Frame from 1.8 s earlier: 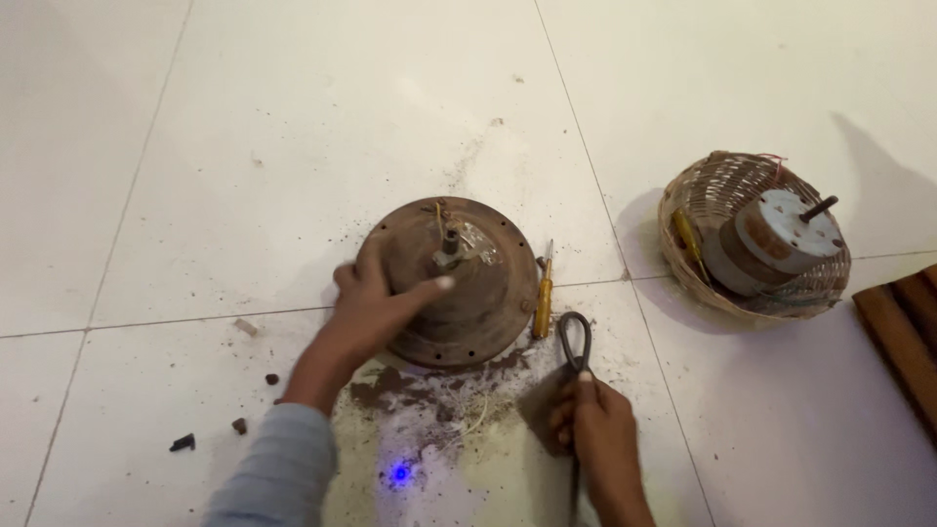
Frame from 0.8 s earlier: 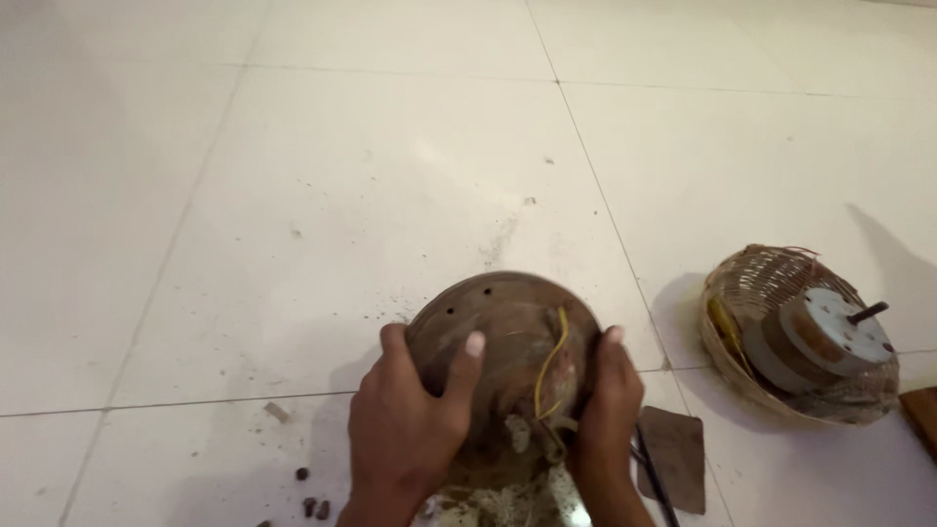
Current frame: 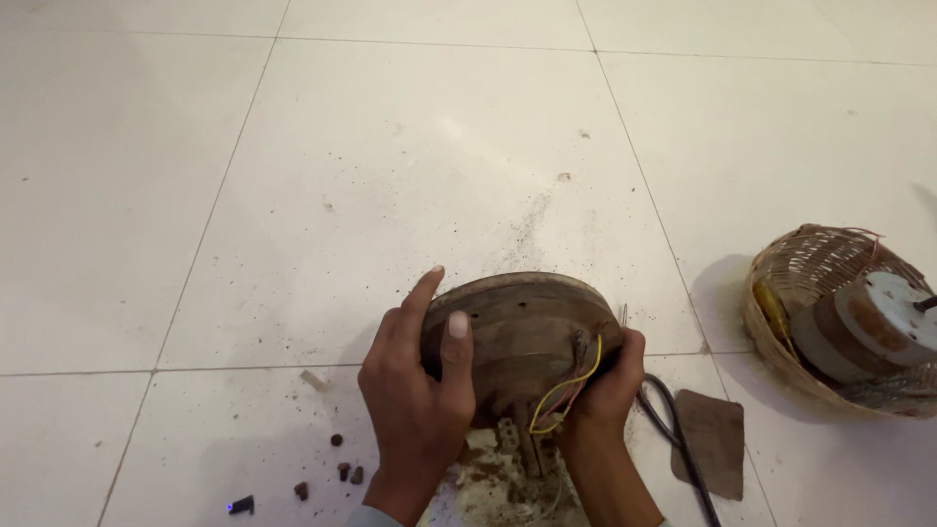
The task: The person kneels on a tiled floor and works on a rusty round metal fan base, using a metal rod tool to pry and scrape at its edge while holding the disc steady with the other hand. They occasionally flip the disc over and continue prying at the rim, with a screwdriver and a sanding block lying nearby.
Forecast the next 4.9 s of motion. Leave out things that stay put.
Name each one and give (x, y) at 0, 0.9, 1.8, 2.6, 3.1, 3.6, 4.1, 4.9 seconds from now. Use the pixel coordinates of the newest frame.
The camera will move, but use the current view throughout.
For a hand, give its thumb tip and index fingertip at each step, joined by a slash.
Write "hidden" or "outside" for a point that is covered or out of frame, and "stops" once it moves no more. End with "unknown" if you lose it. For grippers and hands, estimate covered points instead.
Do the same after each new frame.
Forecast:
rusty round metal fan base: (521, 354) (539, 384) (533, 387) (492, 385) (487, 375) (482, 368) (485, 358) (490, 342)
metal rod tool with loop handle: (687, 461) (687, 461) (687, 461) (687, 461) (687, 461) (690, 471) (713, 498) (683, 474)
left hand: (456, 315)/(438, 274) (433, 325)/(455, 339) (409, 319)/(457, 356) (395, 319)/(411, 388) (400, 301)/(408, 383) (528, 374)/(494, 290) (523, 351)/(477, 295) (526, 330)/(477, 282)
right hand: (627, 331)/(592, 330) (658, 336)/(622, 337) (659, 334)/(620, 344) (594, 298)/(551, 308) (573, 295)/(555, 303) (650, 411)/(668, 386) (676, 389)/(672, 373) (823, 302)/(697, 351)

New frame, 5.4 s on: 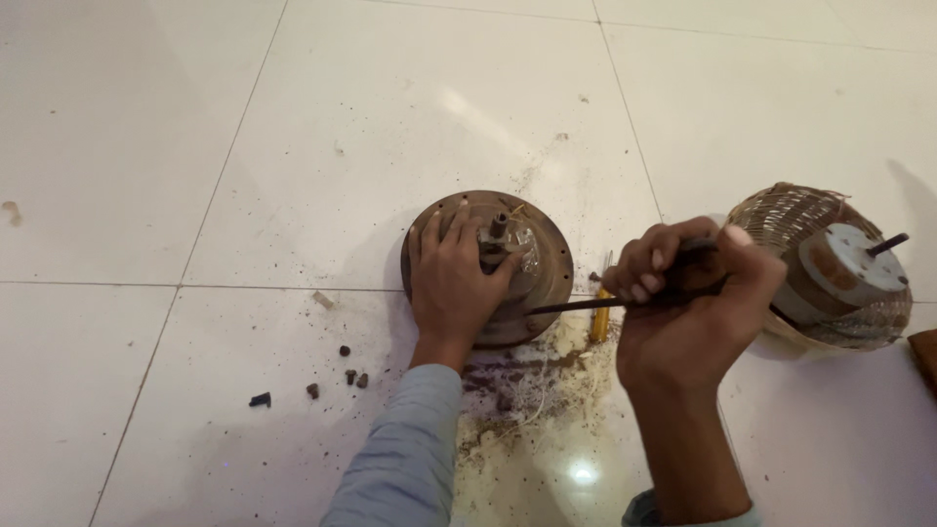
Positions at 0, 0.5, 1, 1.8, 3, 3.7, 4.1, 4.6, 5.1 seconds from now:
metal rod tool with loop handle: (630, 299) (603, 275) (590, 276) (584, 282) (591, 270) (561, 260) (569, 272) (585, 269) (617, 283)
left hand: (521, 253)/(477, 220) (526, 244)/(478, 212) (529, 244)/(480, 214) (529, 242)/(483, 213) (539, 268)/(476, 208) (542, 265)/(475, 208) (545, 259)/(472, 209) (537, 257)/(465, 206) (535, 250)/(465, 200)
right hand: (743, 230)/(673, 265) (718, 185)/(662, 226) (708, 183)/(660, 223) (699, 188)/(658, 229) (700, 207)/(672, 274) (659, 213)/(632, 277) (685, 223)/(666, 286) (710, 185)/(691, 262) (769, 187)/(727, 249)

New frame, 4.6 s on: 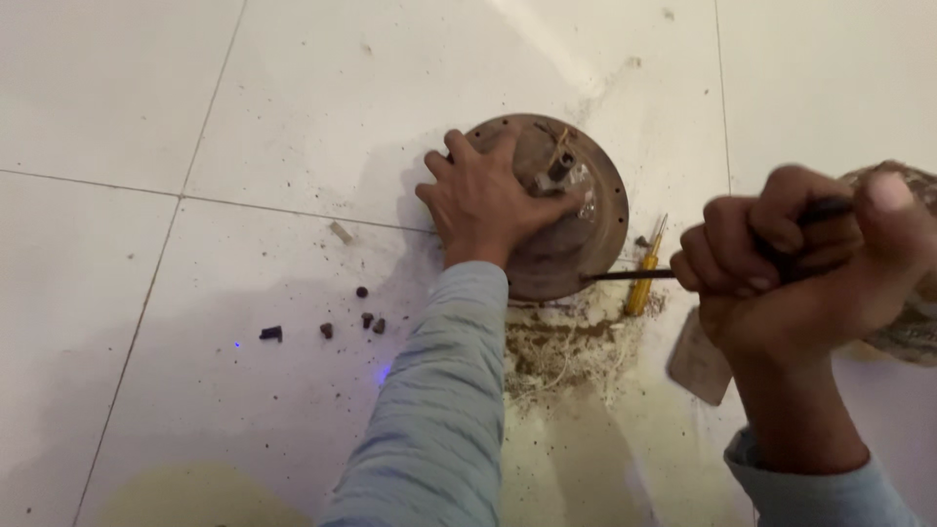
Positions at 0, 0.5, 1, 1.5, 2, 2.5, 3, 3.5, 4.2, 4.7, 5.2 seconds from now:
rusty round metal fan base: (534, 208) (535, 203) (533, 203) (537, 200) (541, 199) (546, 199) (546, 198) (545, 196) (541, 210) (518, 218) (519, 210)
metal rod tool with loop handle: (703, 272) (708, 263) (699, 286) (678, 251) (678, 227) (670, 253) (698, 250) (700, 254) (757, 345) (624, 310) (653, 359)
left hand: (580, 201)/(507, 128) (580, 193)/(508, 121) (582, 197)/(518, 123) (588, 192)/(520, 116) (591, 194)/(525, 117) (596, 197)/(530, 116) (596, 198)/(527, 122) (587, 196)/(530, 116) (589, 211)/(532, 130) (542, 231)/(566, 102) (571, 251)/(522, 109)
right hand: (870, 167)/(790, 252) (908, 168)/(830, 237) (879, 244)/(765, 290) (838, 157)/(732, 232) (838, 81)/(747, 200) (824, 149)/(740, 244) (898, 146)/(799, 252) (861, 156)/(815, 252) (899, 242)/(825, 296) (598, 242)/(598, 272) (644, 286)/(616, 318)

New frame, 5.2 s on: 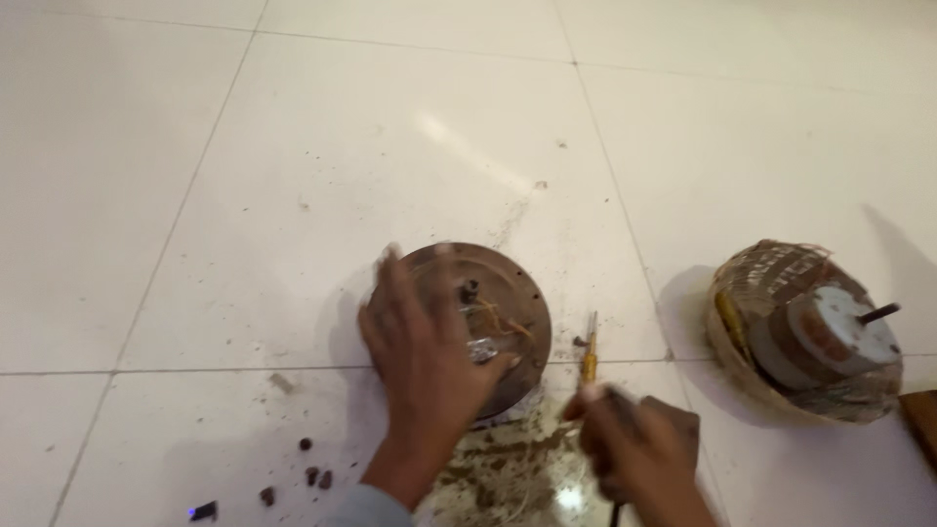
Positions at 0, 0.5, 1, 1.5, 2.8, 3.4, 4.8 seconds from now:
rusty round metal fan base: (458, 331) (453, 328) (450, 326) (459, 342) (474, 341) stops
metal rod tool with loop handle: (619, 461) (693, 402) (668, 415) (706, 454) (602, 431) (605, 410) (599, 422)
left hand: (516, 361)/(445, 242) (503, 296)/(490, 281) (517, 305)/(493, 299) (514, 350)/(491, 348) (522, 280)/(510, 301) (521, 278)/(510, 297) (519, 276)/(510, 290)
right hand: (592, 385)/(575, 421) (898, 401)/(768, 412) (808, 383)/(720, 410) (918, 417)/(791, 456) (681, 337)/(691, 409) (692, 356)/(713, 409) (684, 376)/(704, 402)

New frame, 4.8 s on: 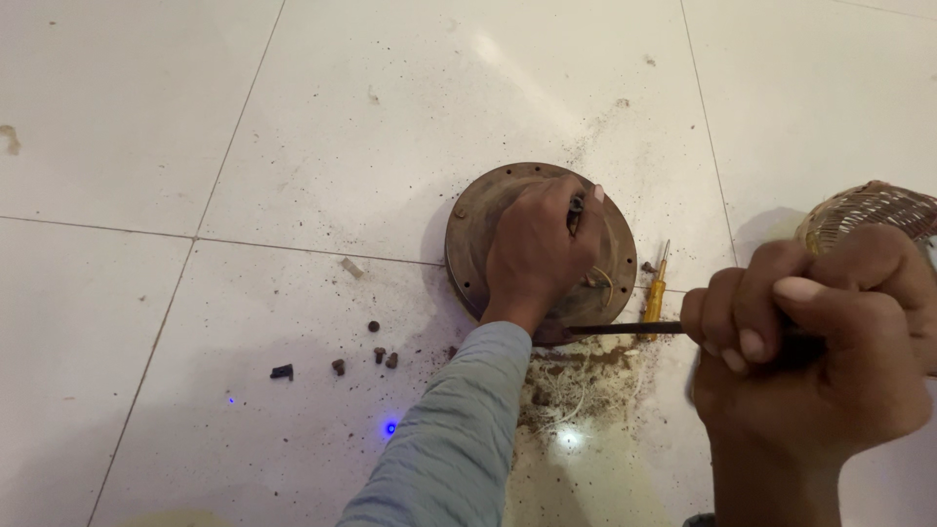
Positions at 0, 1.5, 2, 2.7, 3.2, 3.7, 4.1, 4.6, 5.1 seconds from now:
metal rod tool with loop handle: (695, 328) (699, 330) (690, 332) (672, 302) (664, 329) (708, 342) (698, 330) (713, 383) (699, 407)
left hand: (599, 191)/(582, 207) (595, 194)/(582, 203) (605, 182)/(577, 214) (610, 186)/(585, 210) (615, 184)/(586, 214) (621, 181)/(591, 215) (618, 181)/(588, 217) (616, 184)/(586, 217) (600, 179)/(580, 199)
right hand: (809, 286)/(830, 314) (822, 286)/(826, 319) (810, 259)/(817, 319) (875, 196)/(769, 282) (832, 284)/(730, 354) outside/(835, 360) (930, 242)/(816, 326) (890, 372)/(859, 417) (828, 427)/(819, 403)

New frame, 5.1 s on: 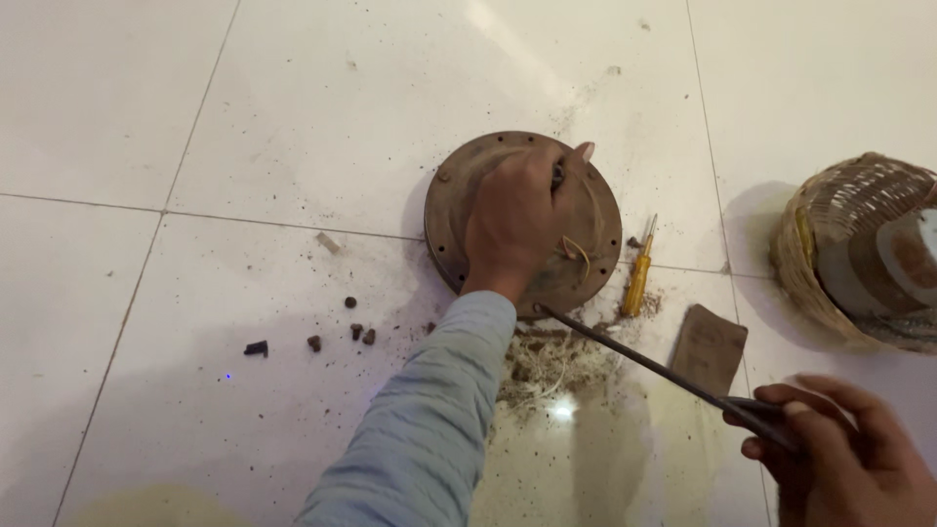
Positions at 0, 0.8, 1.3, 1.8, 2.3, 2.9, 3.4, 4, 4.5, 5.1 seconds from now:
metal rod tool with loop handle: (681, 382) (631, 413) (601, 416) (598, 413) (611, 412) (555, 371) (523, 348) (547, 367) (629, 304) (612, 343)
left hand: (586, 149)/(566, 170) (585, 147)/(559, 172) (587, 148)/(562, 173) (595, 150)/(564, 183) (598, 149)/(564, 183) (576, 160)/(545, 192) (567, 159)/(550, 174) (573, 158)/(549, 177) (573, 204)/(549, 176) (581, 217)/(547, 166)
right hand: (806, 402)/(799, 378) (633, 482)/(638, 441) (606, 469)/(615, 416) (606, 465)/(608, 409) (621, 466)/(617, 403) (477, 248)/(487, 219) (524, 324)/(536, 314) (538, 365)/(553, 378) (613, 311)/(609, 329) (593, 302)/(608, 321)

